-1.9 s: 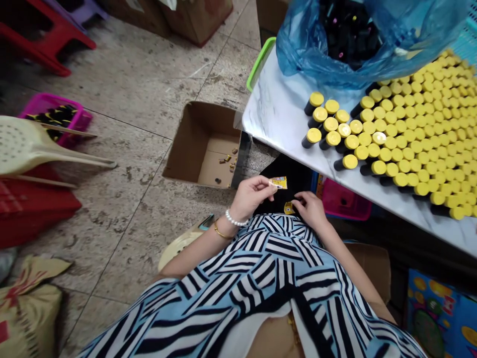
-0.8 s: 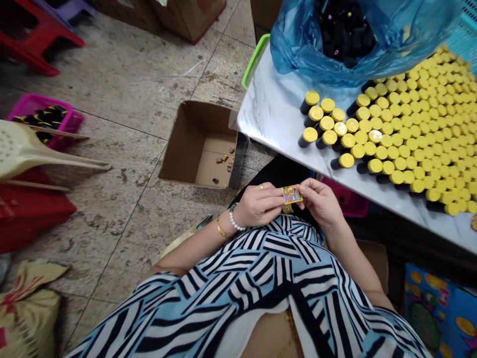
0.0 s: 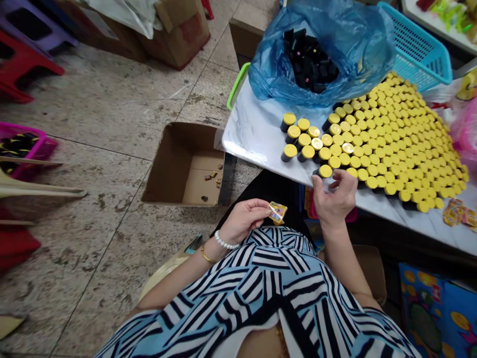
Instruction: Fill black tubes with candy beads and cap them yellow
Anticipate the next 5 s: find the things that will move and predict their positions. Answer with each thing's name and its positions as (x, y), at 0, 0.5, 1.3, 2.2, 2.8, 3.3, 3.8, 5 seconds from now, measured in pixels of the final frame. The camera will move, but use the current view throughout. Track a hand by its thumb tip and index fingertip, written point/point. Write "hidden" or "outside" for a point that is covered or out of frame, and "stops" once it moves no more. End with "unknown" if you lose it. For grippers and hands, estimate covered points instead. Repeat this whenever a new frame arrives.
black tube with yellow cap: (323, 173) (307, 193) (297, 193) (287, 201) (284, 193) (290, 202) (285, 207) (318, 220)
yellow printed label sleeve: (277, 211) (275, 188) (285, 191) (282, 200) (281, 192) (288, 201) (284, 205) hidden
left hand: (281, 211)/(277, 209) (281, 188)/(274, 190) (288, 189)/(285, 190) (298, 208)/(296, 193) (297, 198)/(293, 193) (296, 196)/(294, 201) (292, 198)/(290, 209) (284, 203)/(279, 205)
right hand: (321, 180)/(337, 175) (317, 196)/(316, 185) (307, 196)/(313, 188) (303, 211)/(302, 196) (295, 204)/(299, 194) (300, 206)/(300, 201) (295, 210)/(293, 202) (321, 207)/(317, 215)

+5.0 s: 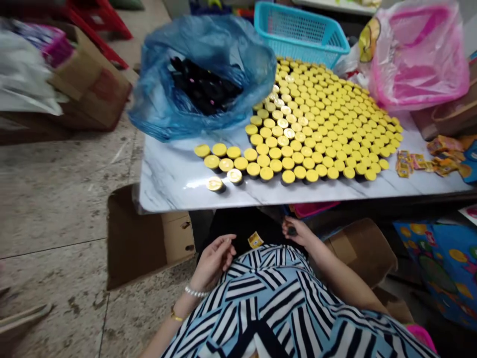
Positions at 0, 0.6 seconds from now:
black tube with yellow cap: (291, 231) (265, 242)
left hand: (243, 236)/(245, 236) (228, 191)/(213, 181)
right hand: (290, 217)/(291, 224) (272, 237)/(271, 231)

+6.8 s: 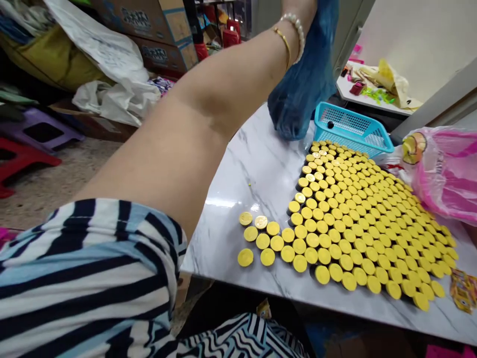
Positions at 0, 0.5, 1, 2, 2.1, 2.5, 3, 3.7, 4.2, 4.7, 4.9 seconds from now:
black tube with yellow cap: hidden hidden hidden (327, 309) outside (293, 357) outside (250, 320) (251, 226) hidden hidden
yellow printed label sleeve: hidden hidden hidden (324, 300) outside (296, 357) outside (249, 319) (250, 228) hidden hidden
pink perforated plastic basket: hidden hidden (277, 143) (267, 214) stops

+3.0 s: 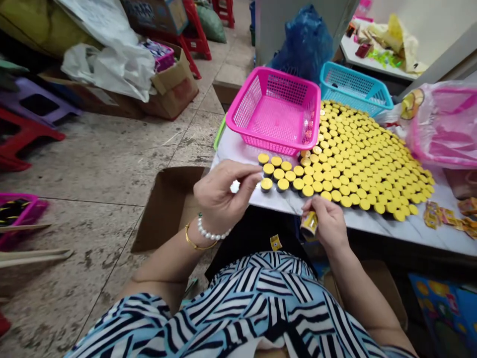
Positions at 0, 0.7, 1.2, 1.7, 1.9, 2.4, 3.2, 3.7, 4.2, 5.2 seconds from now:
black tube with yellow cap: (309, 224) (281, 192) (267, 129) stops
yellow printed label sleeve: (309, 224) (280, 193) (265, 131) stops
yellow printed label sleeve: (276, 243) (276, 243) (276, 243) (276, 243) (276, 243) (277, 245) (272, 244) (270, 236) (265, 239) (268, 230)
left hand: (269, 182)/(269, 173) (268, 198)/(269, 184) (256, 201)/(259, 196) (281, 234)/(276, 232) (277, 234)/(275, 233) (283, 241)/(281, 243) (264, 255)/(271, 253) (264, 248)/(263, 244) (262, 242)/(267, 228) (273, 237)/(271, 239)
right hand: (320, 196)/(311, 209) (292, 195)/(287, 184) (297, 142)/(304, 106) (295, 248)/(292, 250) (295, 248)/(294, 250) (286, 243)/(283, 237) (286, 219)/(277, 243) (274, 231)/(280, 243) (271, 240)/(266, 229) (273, 228)/(277, 227)

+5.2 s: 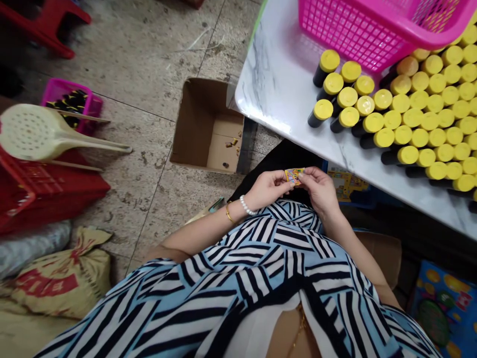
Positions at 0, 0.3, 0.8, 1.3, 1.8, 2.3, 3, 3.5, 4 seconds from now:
black tube with yellow cap: (320, 112) (320, 112) (320, 112) (320, 112) (320, 112) (310, 118) (299, 152) (291, 157) (286, 169)
yellow printed label sleeve: (294, 177) (292, 173) (298, 175) (292, 178) (284, 171) (271, 147) (277, 147) (271, 149) (279, 167)
left hand: (304, 186)/(299, 187) (300, 184)/(296, 184) (292, 173)/(290, 174) (282, 173)/(283, 166) (290, 178)/(287, 173) (271, 146)/(272, 149) (279, 139)/(280, 146) (283, 172)/(283, 130) (293, 170)/(297, 158)
right hand: (305, 176)/(310, 176) (313, 174)/(310, 170) (310, 172)/(307, 179) (306, 175)/(305, 186) (295, 177)/(295, 182) (319, 113)/(310, 107) (302, 163)/(308, 144) (293, 171)/(303, 152) (302, 179)/(299, 166)

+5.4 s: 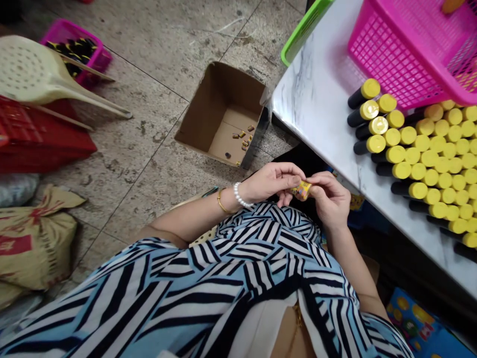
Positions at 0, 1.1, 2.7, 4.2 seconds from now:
black tube with yellow cap: (301, 189) outside stops
yellow printed label sleeve: (300, 189) outside stops
bunch of printed label sleeves: hidden outside hidden (329, 129)
left hand: (313, 180)/(312, 181) (327, 160)/(322, 162) (316, 206)/(315, 202) (328, 110)/(319, 114)
right hand: (316, 187)/(315, 179) (341, 196)/(342, 188) unknown

